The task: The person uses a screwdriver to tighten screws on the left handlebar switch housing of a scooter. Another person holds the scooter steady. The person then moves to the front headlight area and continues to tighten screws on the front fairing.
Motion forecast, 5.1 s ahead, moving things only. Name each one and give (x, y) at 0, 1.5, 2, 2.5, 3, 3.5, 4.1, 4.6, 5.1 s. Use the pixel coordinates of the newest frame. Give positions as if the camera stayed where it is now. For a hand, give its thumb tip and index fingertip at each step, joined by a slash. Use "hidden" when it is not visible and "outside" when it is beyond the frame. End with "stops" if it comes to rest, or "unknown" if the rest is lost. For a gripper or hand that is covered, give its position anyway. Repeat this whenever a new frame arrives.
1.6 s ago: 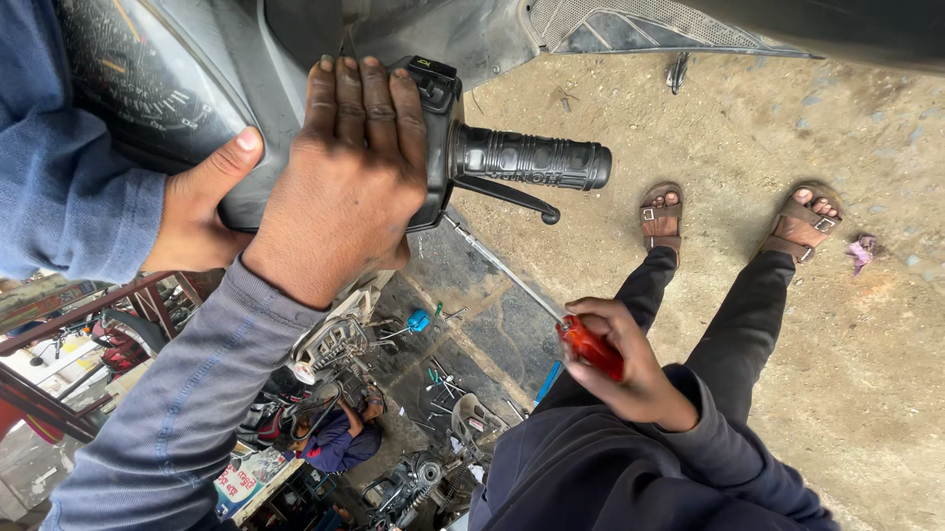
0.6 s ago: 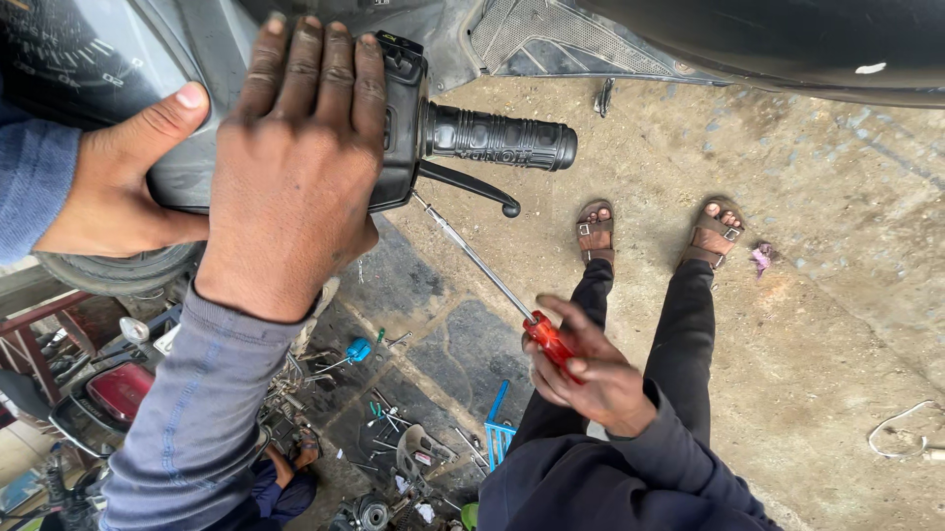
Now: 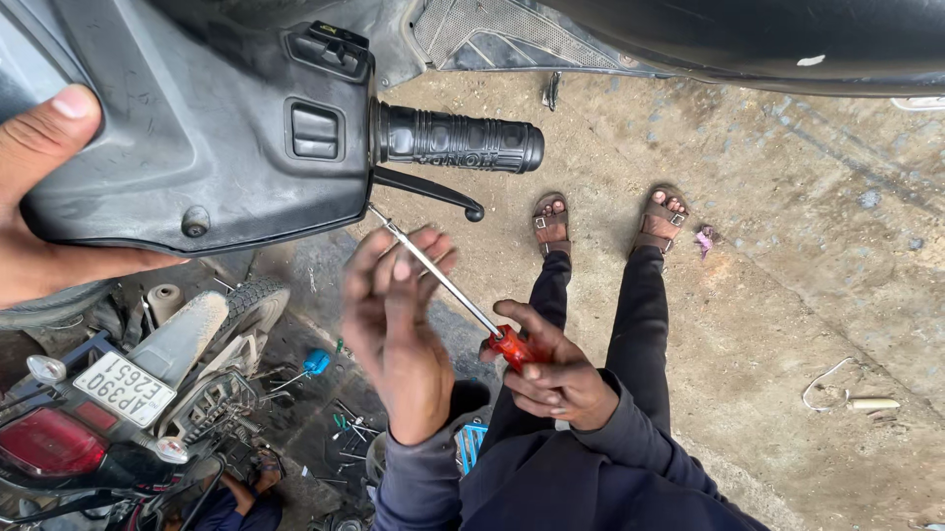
red-handled screwdriver: (472, 308) (660, 325) (678, 357) (683, 339) (683, 331) (675, 323) (627, 334) (518, 315) (512, 318)
small metal screw: hidden hidden hidden hidden hidden (582, 245) (533, 255) (412, 233) (413, 241)
right hand: (508, 368)/(498, 299) (653, 317)/(682, 304) (662, 345)/(677, 332) (664, 331)/(687, 318) (681, 340)/(700, 325) (704, 369)/(726, 343) (654, 374)/(675, 360) (536, 348)/(558, 329) (533, 349)/(552, 335)

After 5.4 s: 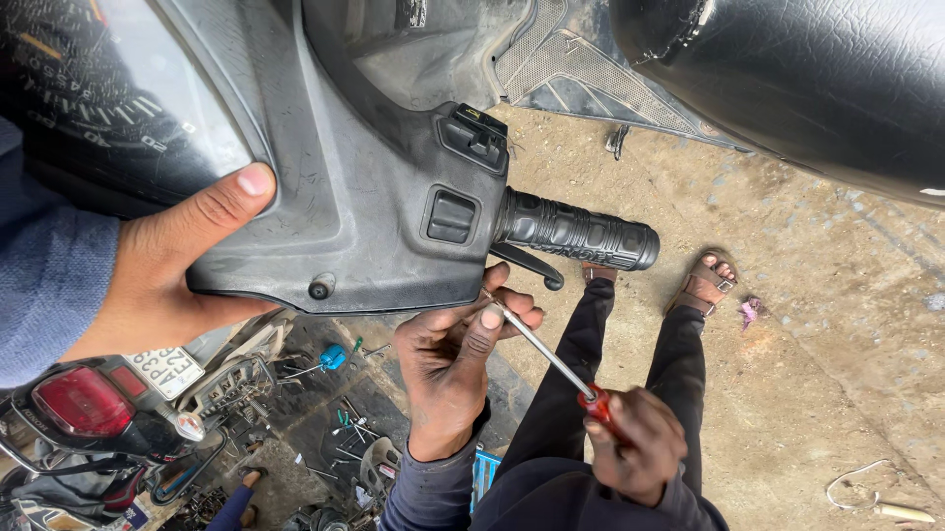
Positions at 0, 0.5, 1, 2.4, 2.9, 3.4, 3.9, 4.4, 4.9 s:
red-handled screwdriver: (570, 375) (550, 364) (546, 360) (551, 370) (573, 368) (576, 376) (568, 382) (540, 376) (542, 385)
small metal screw: (487, 295) (482, 294) (480, 291) (460, 294) (472, 285) (476, 297) (473, 301) (468, 303) (464, 300)
left hand: (494, 313)/(505, 291) (495, 316)/(487, 301) (410, 330)/(457, 257) (443, 270)/(476, 212) (435, 247)/(483, 174) (450, 246)/(483, 179) (453, 251)/(485, 184) (442, 255)/(476, 187) (413, 272)/(478, 157)
right hand: (593, 415)/(609, 392) (573, 399)/(582, 359) (550, 388)/(584, 365) (579, 407)/(588, 376) (587, 402)/(607, 383) (599, 417)/(599, 370) (601, 441)/(578, 399) (545, 413)/(573, 384) (545, 419)/(570, 390)

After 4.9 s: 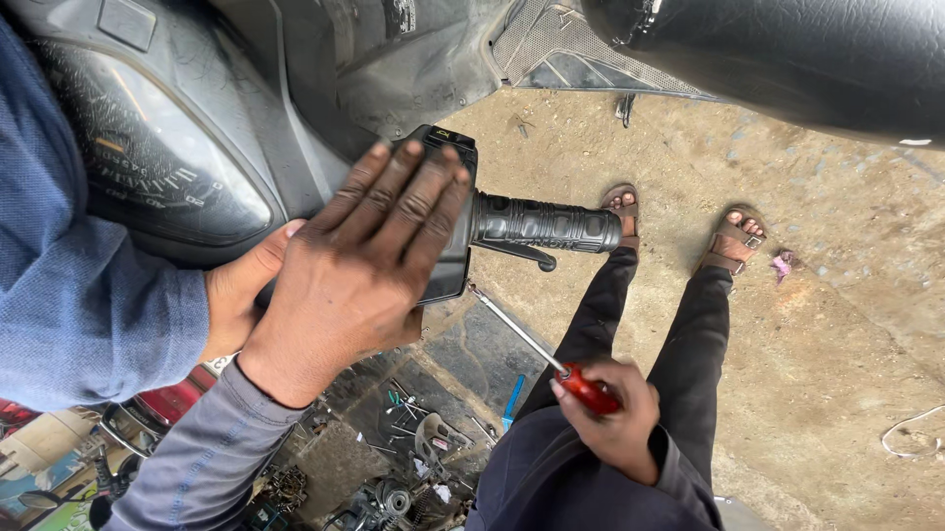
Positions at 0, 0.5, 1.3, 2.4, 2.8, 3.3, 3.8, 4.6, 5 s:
red-handled screwdriver: (549, 358) (547, 355) (552, 354) (555, 351) (558, 341) (561, 344) (556, 344) (551, 336) (616, 383)
left hand: (414, 270)/(455, 165) (398, 306)/(424, 151) (398, 299)/(427, 144) (405, 296)/(428, 144) (401, 293)/(425, 143) (400, 291)/(423, 142) (406, 290)/(425, 141) (403, 284)/(426, 144) (431, 224)/(414, 123)
right hand: (555, 389)/(575, 362) (583, 374)/(541, 365) (565, 384)/(576, 348) (570, 385)/(552, 351) (576, 370)/(590, 339) (579, 377)/(590, 349) (581, 375)/(566, 329) (576, 352)/(561, 321) (625, 390)/(608, 345)

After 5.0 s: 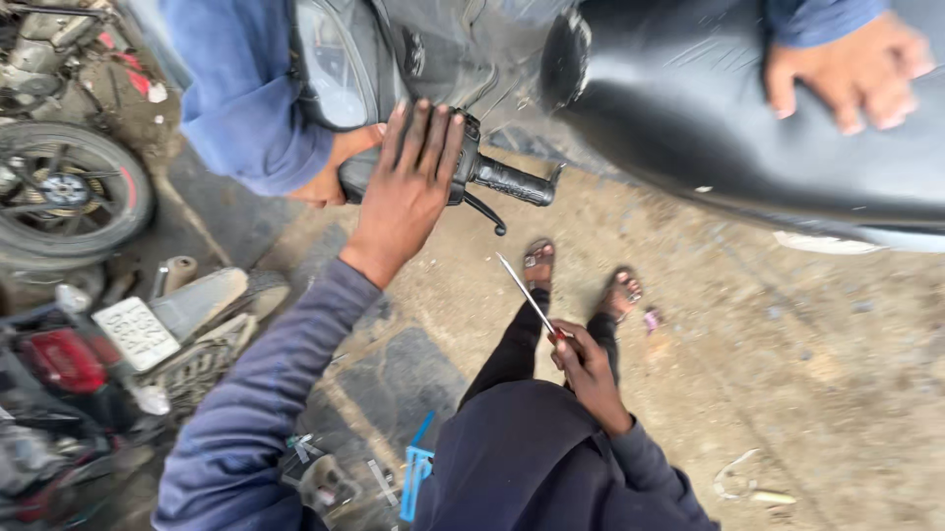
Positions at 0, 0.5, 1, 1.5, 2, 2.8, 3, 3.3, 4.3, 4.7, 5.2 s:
red-handled screwdriver: (540, 314) (564, 355) (564, 316) (555, 315) (525, 344) (554, 416) (538, 409) (537, 402) (479, 416) (388, 414) (463, 398)
black smartphone with cracked screen: hidden hidden hidden hidden (798, 366) (670, 424) (661, 428) (657, 418) (612, 419) hidden hidden
left hand: (435, 189)/(453, 112) (584, 317)/(604, 339) (603, 312)/(596, 330) (593, 304)/(594, 319) (565, 341)/(589, 318) (572, 464)/(619, 363) (560, 462)/(610, 359) (555, 454)/(601, 352) (494, 453)/(547, 369) (382, 414)/(443, 380) (456, 382)/(491, 376)
right hand: (547, 316)/(538, 290) (644, 394)/(643, 369) (672, 456)/(663, 419) (667, 434)/(666, 406) (833, 421)/(869, 406) (648, 437)/(693, 383) (642, 443)/(676, 398) (641, 441)/(673, 390) (643, 510)/(630, 408) outside outside

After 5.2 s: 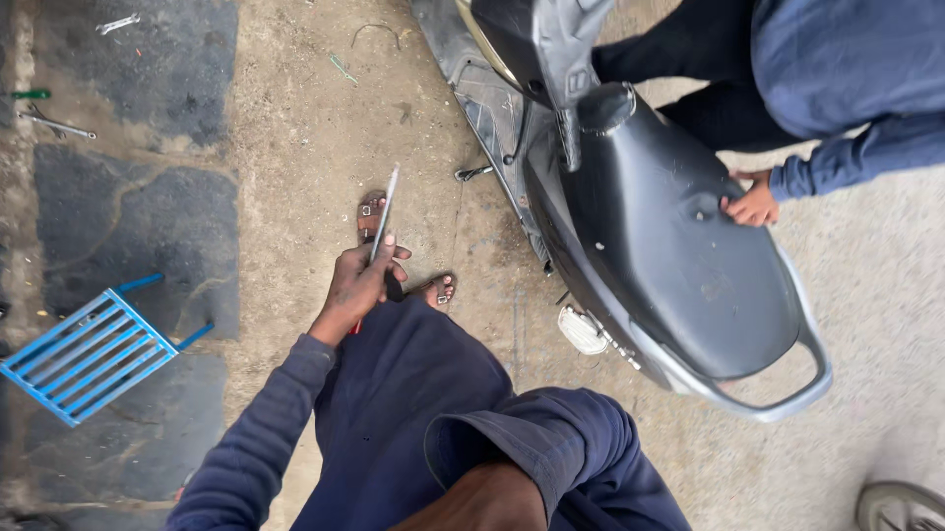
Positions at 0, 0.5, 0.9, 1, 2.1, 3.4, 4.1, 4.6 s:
red-handled screwdriver: (374, 254) (364, 217) (353, 278) (358, 286) (390, 305) (363, 141) (432, 153) (437, 169)
left hand: (389, 236)/(406, 256) (384, 190)/(388, 229) (383, 265)/(369, 295) (386, 275)/(371, 302) (407, 301)/(394, 322) (397, 126)/(413, 139) outside/(316, 1) (316, 19)/(362, 30)
right hand: (464, 508)/outside (337, 305)/(331, 353) (456, 133)/(457, 128) (478, 129)/(479, 121) (500, 123)/(494, 115) (379, 174)/(392, 137) (449, 208)/(468, 183) (455, 225)/(472, 200)

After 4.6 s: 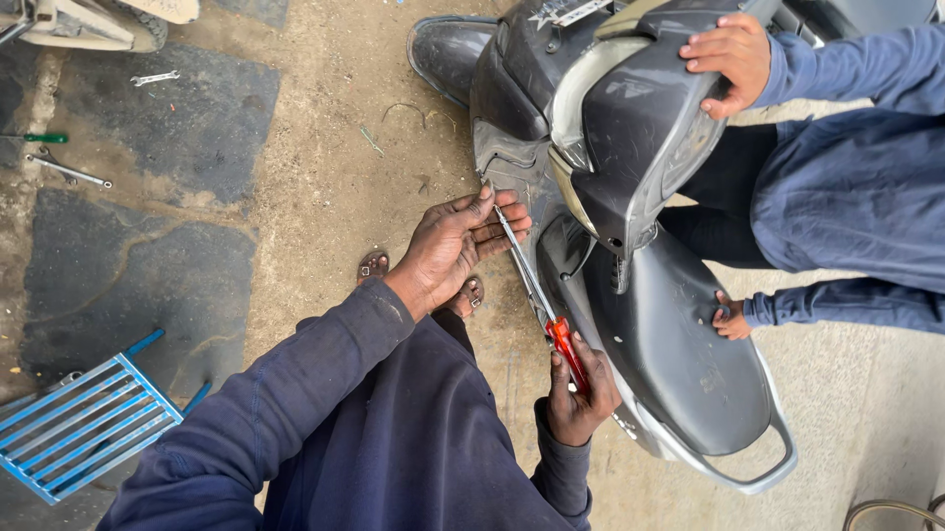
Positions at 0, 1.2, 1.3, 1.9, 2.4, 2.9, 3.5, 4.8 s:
red-handled screwdriver: (545, 302) (547, 373) (547, 369) (575, 358) (596, 331) (617, 302) (605, 268) (598, 303)
small metal screw: hidden (591, 314) (588, 311) (597, 313) (606, 289) (619, 261) (627, 250) (612, 264)
left hand: (485, 195)/(511, 200) (599, 317)/(588, 323) (596, 314)/(587, 317) (596, 157)/(623, 153) (589, 186)/(610, 184) (611, 173)/(634, 159) (601, 159)/(624, 164) (557, 149)/(521, 156)
right hand: (558, 351)/(578, 335) (573, 341)/(587, 324) (572, 336)/(582, 319) (594, 331)/(595, 315) (608, 311)/(606, 294) (624, 287)/(622, 266) (623, 265)/(631, 252) (610, 285)/(611, 268)

